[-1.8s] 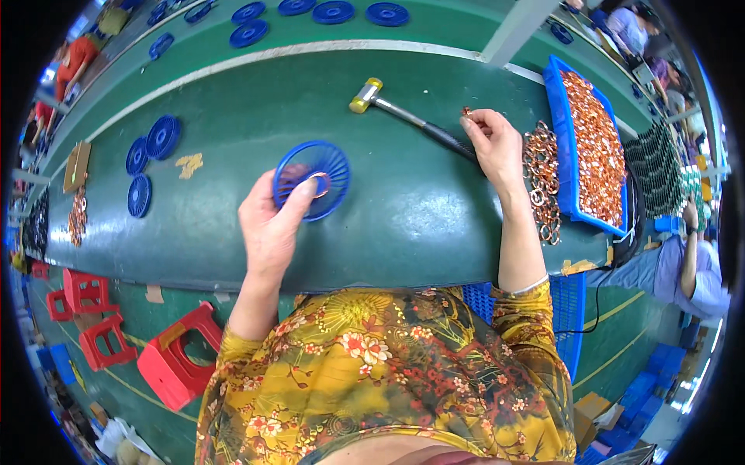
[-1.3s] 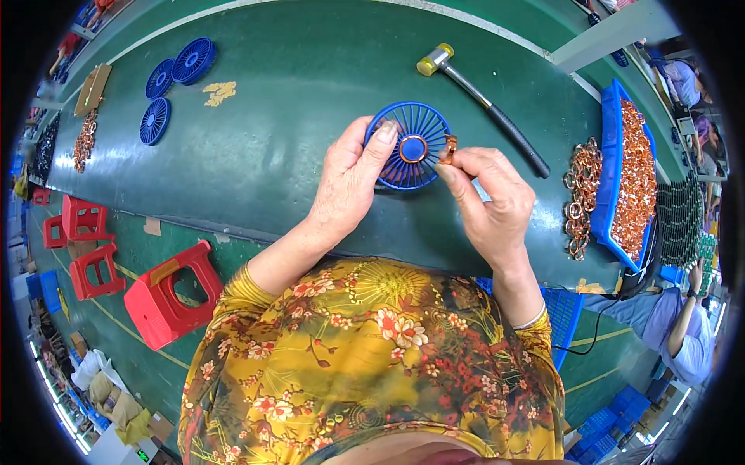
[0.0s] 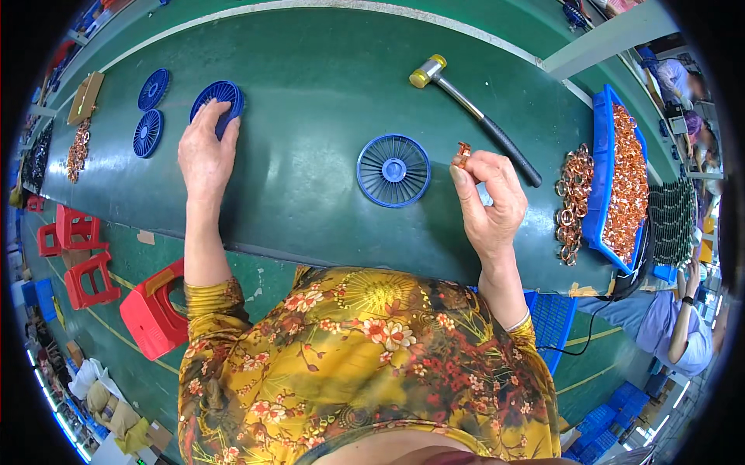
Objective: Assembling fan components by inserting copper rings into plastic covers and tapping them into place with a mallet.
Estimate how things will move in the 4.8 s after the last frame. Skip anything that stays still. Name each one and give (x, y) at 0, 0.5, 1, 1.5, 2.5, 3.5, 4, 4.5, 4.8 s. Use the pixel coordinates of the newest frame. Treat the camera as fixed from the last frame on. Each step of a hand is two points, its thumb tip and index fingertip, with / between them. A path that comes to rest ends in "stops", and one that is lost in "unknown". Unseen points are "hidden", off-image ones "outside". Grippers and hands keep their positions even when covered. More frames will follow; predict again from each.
blue round fan cover: (218, 106) (224, 107) (230, 118) (395, 179) (408, 177) (425, 244) (302, 150) (320, 156) (320, 156)
blue round fan cover: hidden hidden (223, 113) (223, 113) (223, 113) (223, 113) (223, 113) (223, 113) (201, 114)
copper ring: hidden (466, 163) (479, 163) (457, 192) (425, 178) (418, 250) hidden hidden hidden
left hand: (233, 118)/(222, 102) (235, 124)/(220, 125) (231, 126)/(228, 126) (362, 153)/(373, 167) (391, 171)/(391, 149) (409, 234)/(409, 187) (298, 172)/(289, 138) (246, 121)/(212, 87) (203, 112)/(198, 105)

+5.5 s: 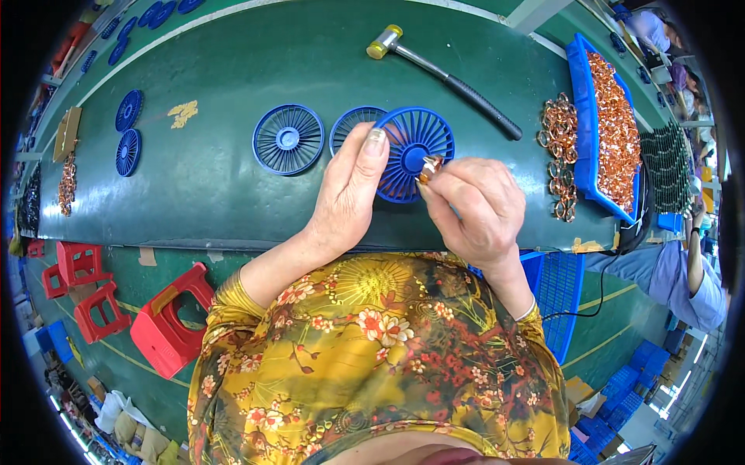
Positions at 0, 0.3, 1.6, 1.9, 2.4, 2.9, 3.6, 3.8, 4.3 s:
blue round fan cover: (413, 155) (407, 145) (478, 184) (461, 181) stops
blue round fan cover: (128, 152) (128, 152) (128, 152) (128, 152) (132, 145) (235, 106) (391, 128) (395, 127) (408, 155)
copper ring: (430, 170) (416, 154) hidden hidden hidden hidden hidden hidden hidden
copper ring: hidden hidden (533, 139) (536, 139) (540, 140) (494, 131) (403, 136) (406, 132) hidden
left hand: (379, 134)/(398, 140) (392, 163)/(387, 130) (459, 202)/(495, 187) (442, 174)/(459, 139) (142, 135)/(115, 150) (198, 108)/(209, 116) (382, 142)/(367, 127) (385, 150)/(372, 135) (403, 155)/(406, 125)
right hand: (427, 185)/(437, 178) (416, 172)/(422, 165) (531, 144)/(537, 146) (542, 141)/(543, 146) (535, 142)/(538, 148) (479, 145)/(494, 139) (397, 152)/(405, 146) (399, 146)/(409, 141) (411, 172)/(411, 142)

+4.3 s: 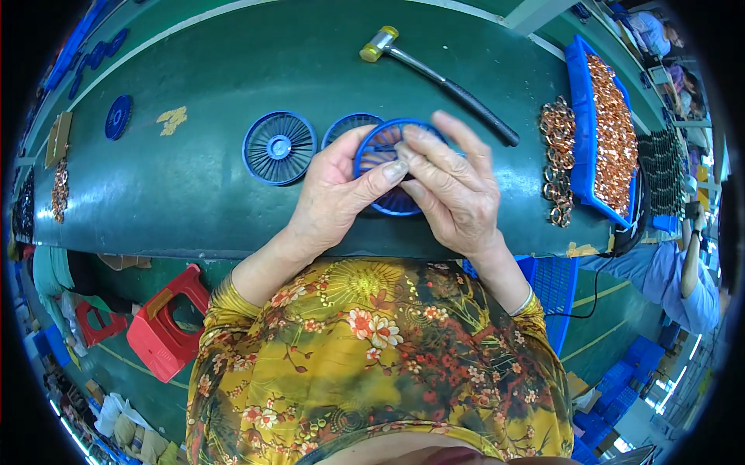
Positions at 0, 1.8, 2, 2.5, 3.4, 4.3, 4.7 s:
blue round fan cover: (402, 166) (215, 150) stops
blue round fan cover: (118, 117) (111, 123) (151, 111) (395, 155) (393, 185) (392, 170) (395, 192)
copper ring: hidden (534, 130) (523, 137) (409, 162) (400, 200) (396, 171) (398, 178)
left hand: (396, 166)/(399, 133) (103, 118)/(100, 121) (134, 121)/(136, 112) (372, 147)/(373, 138) (391, 191)/(385, 148) (368, 161)/(377, 141) (386, 184)/(391, 158)
right hand: (404, 182)/(405, 152) (528, 137)/(534, 134) (510, 147)/(521, 144) (403, 183)/(418, 179) (402, 201)/(394, 169) (385, 186)/(397, 157) (387, 216)/(385, 184)

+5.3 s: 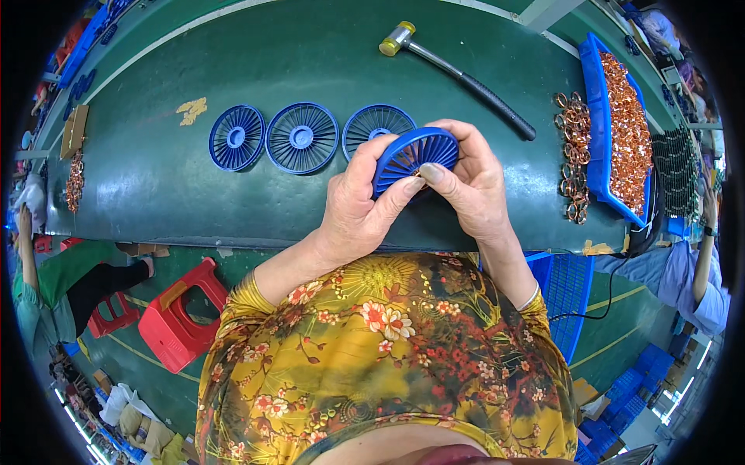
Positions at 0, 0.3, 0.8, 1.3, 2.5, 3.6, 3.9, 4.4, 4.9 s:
blue round fan cover: (377, 129) (377, 129) (377, 129) (377, 129) (377, 129) (377, 129) (377, 129) (377, 129) (385, 144)
blue round fan cover: (416, 166) (413, 164) (407, 151) (410, 150) (417, 173) (186, 155) stops
yellow-headed mallet with black handle: (459, 76) (459, 76) (459, 76) (459, 76) (459, 76) (515, 117) (562, 185) (549, 235) (493, 251)
copper ring: (420, 178) (418, 177) (422, 157) (423, 155) (425, 182) hidden hidden hidden hidden
left hand: (417, 182)/(401, 140) (413, 173)/(397, 136) (386, 143)/(391, 127) (390, 148)/(388, 132) (418, 193)/(402, 138) (255, 147)/(232, 120) (461, 215)/(487, 138) (469, 211)/(485, 124) (395, 175)/(398, 76)
right hand: (425, 168)/(428, 124) (417, 161)/(424, 126) (413, 177)/(430, 168) (419, 173)/(428, 167) (432, 172)/(440, 123) (528, 143)/(521, 143) (570, 216)/(566, 190) (544, 264)/(548, 236) (513, 267)/(508, 243)

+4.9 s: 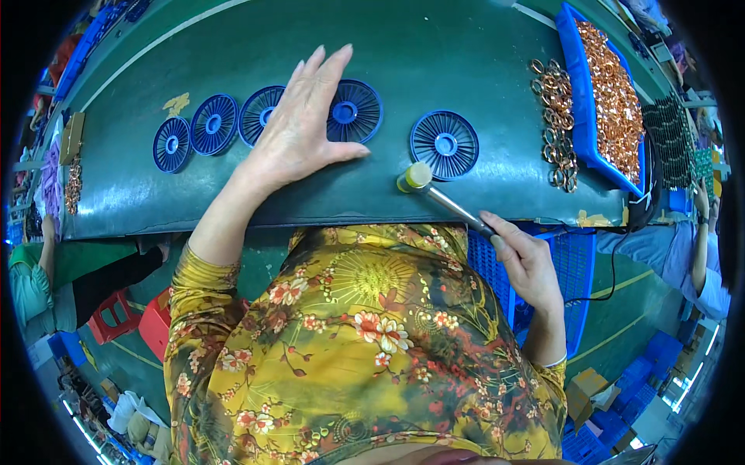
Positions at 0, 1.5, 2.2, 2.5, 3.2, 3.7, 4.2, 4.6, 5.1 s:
blue round fan cover: (346, 113) (410, 85) (410, 85) (410, 85) (410, 85) (410, 85) (410, 85) (408, 28) outside
blue round fan cover: (265, 116) (316, 133) (335, 114) (346, 90) (346, 90) (346, 90) (346, 90) (348, 44) outside
blue round fan cover: (445, 144) (476, 113) (476, 113) (476, 113) (476, 113) (476, 113) (476, 113) (462, 52) outside
blue round fan cover: (214, 124) (214, 124) (231, 126) (268, 140) (270, 139) (274, 86) (274, 86) (285, 43) outside
blue round fan cover: (172, 144) (172, 144) (172, 144) (172, 144) (193, 145) (246, 153) (261, 163) (308, 96) outside
yellow-headed mallet with black handle: (475, 222) (391, 161) (347, 157) (321, 155) (295, 179) (278, 142) (378, 141) (399, 59) outside
left hand: (365, 148)/(355, 50) (333, 167)/(289, 76) (258, 141)/(202, 92) (294, 163)/(227, 96) (210, 153)/(152, 129) (254, 173)/(187, 128) (272, 192)/(240, 130) (313, 116)/(324, 56) outside
right hand: (499, 238)/(491, 213) (426, 182)/(412, 152) (390, 180)/(376, 154) (373, 169)/(356, 137) (344, 183)/(329, 160) (322, 156)/(306, 131) (413, 157)/(426, 143) (404, 79)/(429, 66) outside

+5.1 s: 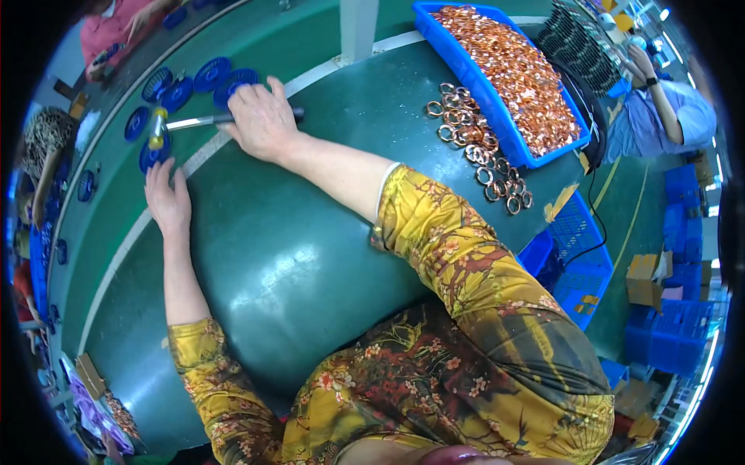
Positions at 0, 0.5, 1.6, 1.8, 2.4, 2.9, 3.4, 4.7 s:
blue round fan cover: (212, 74) (185, 97) stops
blue round fan cover: (176, 94) (157, 115) stops
blue round fan cover: (236, 90) (204, 112) stops
blue round fan cover: (155, 153) (139, 171) stops
yellow-headed mallet with black handle: (215, 119) (267, 168) stops
small pile of copper rings: (121, 416) (121, 416) (121, 416) (121, 416) (121, 416) (121, 416) (121, 416) (157, 369)
left hand: (177, 170)/(169, 158) (190, 186)/(188, 174) (213, 214)/(211, 207) (220, 226)/(217, 218) (196, 227)/(192, 221) (221, 229)/(215, 222) (167, 436)/(162, 435) (132, 374)/(124, 366)
right hand: (226, 128)/(236, 109) (418, 178)/(432, 156) (469, 163)/(466, 151) (464, 154)/(462, 142) (430, 182)/(424, 173) (281, 254)/(268, 256) (135, 410)/(129, 405) (145, 354)/(137, 350)

